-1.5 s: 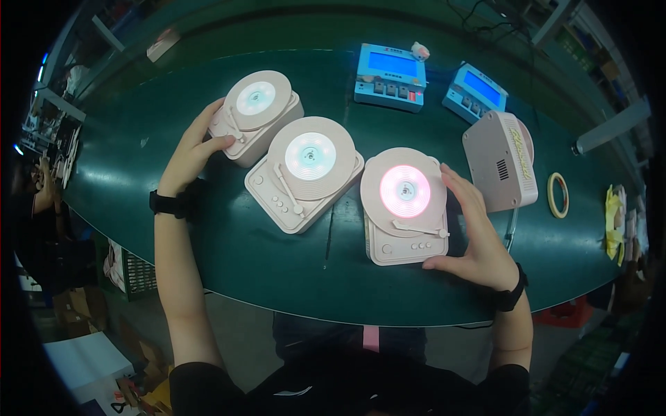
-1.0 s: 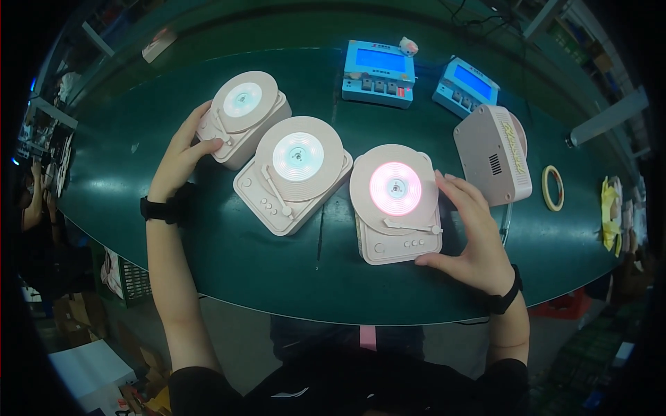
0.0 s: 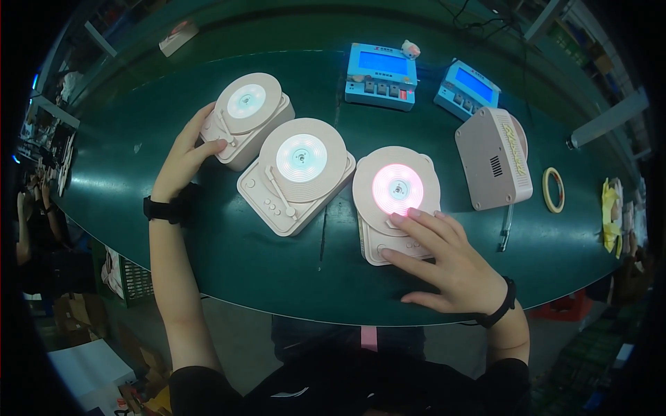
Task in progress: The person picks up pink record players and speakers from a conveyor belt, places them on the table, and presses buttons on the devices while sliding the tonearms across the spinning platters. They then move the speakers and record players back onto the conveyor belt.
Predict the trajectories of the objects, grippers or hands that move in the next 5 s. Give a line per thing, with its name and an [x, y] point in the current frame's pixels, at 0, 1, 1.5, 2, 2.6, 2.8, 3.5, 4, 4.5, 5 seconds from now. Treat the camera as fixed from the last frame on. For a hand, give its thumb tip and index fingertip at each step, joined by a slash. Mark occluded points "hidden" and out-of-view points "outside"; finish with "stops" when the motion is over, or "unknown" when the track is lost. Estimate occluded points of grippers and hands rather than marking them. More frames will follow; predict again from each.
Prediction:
pink record player speaker: [398, 207] [398, 207] [396, 205] [407, 209] [222, 278] [148, 265] [97, 211] [95, 213] [65, 167] [65, 167]
left hand: [223, 143]/[217, 107] [226, 141]/[220, 107] [225, 137]/[221, 106] [226, 129]/[227, 103] [210, 295]/[204, 199] [166, 254]/[152, 210] [130, 215]/[115, 211] [136, 214]/[128, 214] [124, 203]/[108, 208] [214, 75]/[204, 63]
right hand: [408, 298]/[386, 255] [409, 298]/[393, 266] [428, 258]/[410, 232] [442, 259]/[425, 236] [348, 301]/[310, 294] [229, 298]/[192, 289] [513, 188]/[523, 152] [507, 172]/[523, 132] [501, 172]/[519, 134] [499, 180]/[521, 138]

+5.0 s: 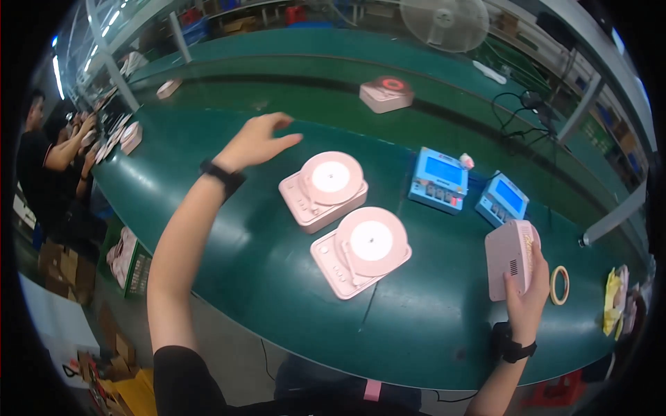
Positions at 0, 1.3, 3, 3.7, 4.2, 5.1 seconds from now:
pink record player speaker: [386, 95] [295, 148] [289, 154] stops
left hand: [297, 138]/[288, 121] [290, 173]/[275, 135] [297, 220]/[294, 192] [295, 220]/[291, 191] [295, 221]/[293, 192] [316, 224]/[288, 175]

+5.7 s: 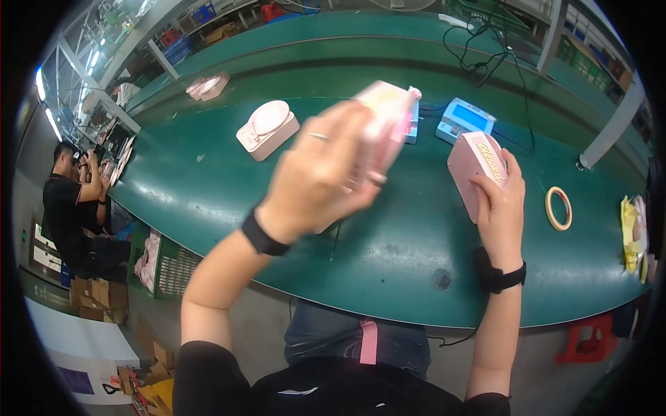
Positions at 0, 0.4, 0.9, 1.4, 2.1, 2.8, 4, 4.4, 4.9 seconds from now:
pink record player speaker: [323, 188] [323, 188] [324, 188] [384, 200] [384, 200] [384, 200] [388, 201] [389, 201] [411, 216]
pink record player speaker: [369, 140] [445, 179] [449, 185] [523, 175] [552, 117] [549, 105] stops
pink record player speaker: [478, 174] [485, 165] [485, 163] [557, 146] [564, 110] [528, 87] [528, 87] [528, 87] hidden
pink record player speaker: [267, 129] [267, 129] [267, 129] [267, 130] [327, 188] stops
left hand: [364, 175]/[370, 114] [464, 236]/[466, 179] [318, 225]/[299, 169] [259, 145]/[242, 112] [326, 221]/[305, 166] [327, 207]/[306, 143] stops
right hand: [478, 190]/[475, 175] [460, 202]/[481, 178] [460, 213]/[487, 178] [538, 207]/[561, 168] [551, 116]/[568, 109] [425, 270]/[421, 221] [406, 275]/[392, 231] [408, 273]/[394, 231] [445, 256]/[451, 238]

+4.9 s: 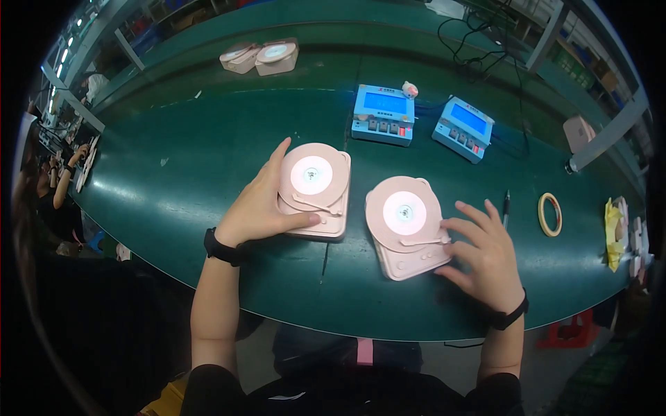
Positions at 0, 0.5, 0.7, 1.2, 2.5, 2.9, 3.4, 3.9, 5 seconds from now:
pink record player speaker: [408, 227] [475, 205] [478, 200] stops
pink record player speaker: [313, 191] [345, 199] [339, 202] [349, 210] [362, 204] [367, 203] [385, 209] [379, 216] [387, 222]
pink record player speaker: [276, 57] [276, 57] [276, 57] [276, 57] [362, 54] [373, 52] [322, 115] [322, 115] [288, 160]
pink record player speaker: [239, 58] [239, 58] [239, 58] [239, 58] [239, 58] [239, 58] [239, 58] [369, 47] [300, 104]
left hand: [318, 221]/[288, 142] [348, 224]/[318, 142] [348, 226]/[316, 148] [322, 186]/[301, 143] [367, 55]/[333, 41] [369, 62]/[346, 40] [265, 139]/[303, 88] [345, 66]/[371, 44] [292, 170]/[293, 118]
right hand: [445, 270]/[452, 253] [505, 242]/[513, 223] [424, 275]/[420, 243] [363, 283]/[361, 245] [351, 294]/[338, 255] [361, 273]/[345, 258] [383, 279]/[366, 265] [377, 294]/[355, 274] [391, 269]/[366, 261]

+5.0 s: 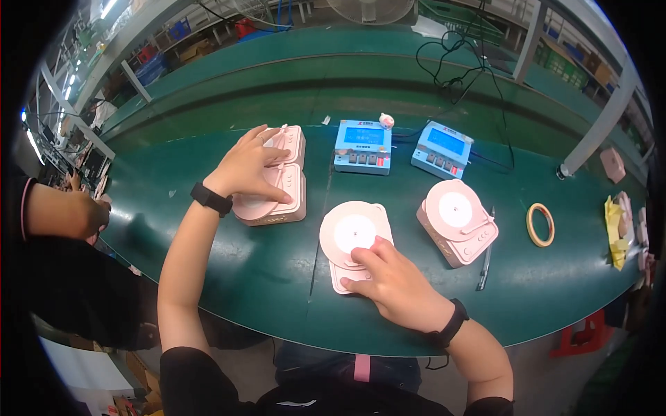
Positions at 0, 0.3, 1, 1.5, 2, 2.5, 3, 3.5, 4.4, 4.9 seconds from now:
pink record player speaker: [458, 222] [458, 222] [458, 222] [458, 222] [458, 222] [458, 222] [458, 222] [418, 229] stops
pink record player speaker: [356, 245] [354, 240] [349, 293] [546, 168] [536, 117] [521, 116] [557, 149] stops
pink record player speaker: [271, 196] [271, 191] [266, 199] [269, 197] [273, 195] [276, 195] [274, 253] [275, 271] [278, 251] [278, 251]
pink record player speaker: [281, 146] [282, 144] [280, 148] [279, 146] [273, 148] [278, 145] [313, 207] [344, 245] stops
left hand: [283, 202]/[284, 154] [284, 200]/[285, 157] [289, 201]/[281, 165] [287, 196]/[283, 156] [286, 176]/[261, 140] [277, 192]/[261, 151] [276, 259]/[293, 209] [280, 278]/[298, 221] [188, 148]/[205, 128] [207, 159]/[219, 155]
right hand: [373, 289]/[349, 281] [375, 291]/[350, 285] [431, 323]/[409, 316] [552, 201]/[568, 169] [540, 125]/[549, 113] [532, 133]/[538, 121] [513, 177]/[513, 141] [413, 272]/[441, 210] [432, 249]/[434, 198] [433, 252]/[436, 197]

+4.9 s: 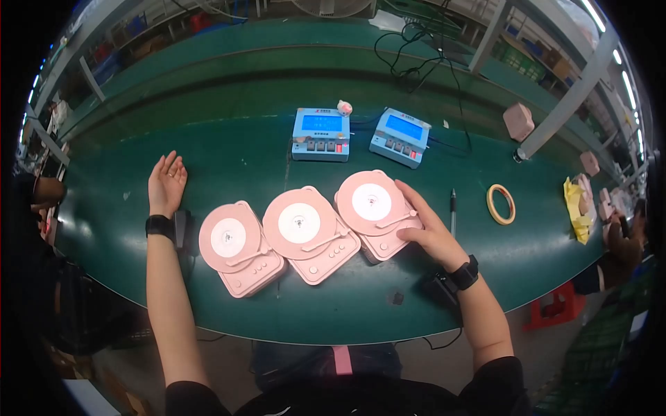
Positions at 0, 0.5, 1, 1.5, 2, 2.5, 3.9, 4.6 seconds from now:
pink record player speaker: [378, 214] [374, 215] [373, 215] [374, 215] [375, 215] [376, 214] [376, 214] [484, 159]
left hand: [161, 157]/[173, 152] [165, 157]/[176, 150] [165, 157]/[177, 151] [165, 157]/[177, 151] [165, 157]/[176, 151] [177, 153]/[189, 148] [173, 154]/[185, 150] [168, 158]/[179, 153]
right hand: [399, 237]/[397, 183] [393, 269]/[385, 249] stops

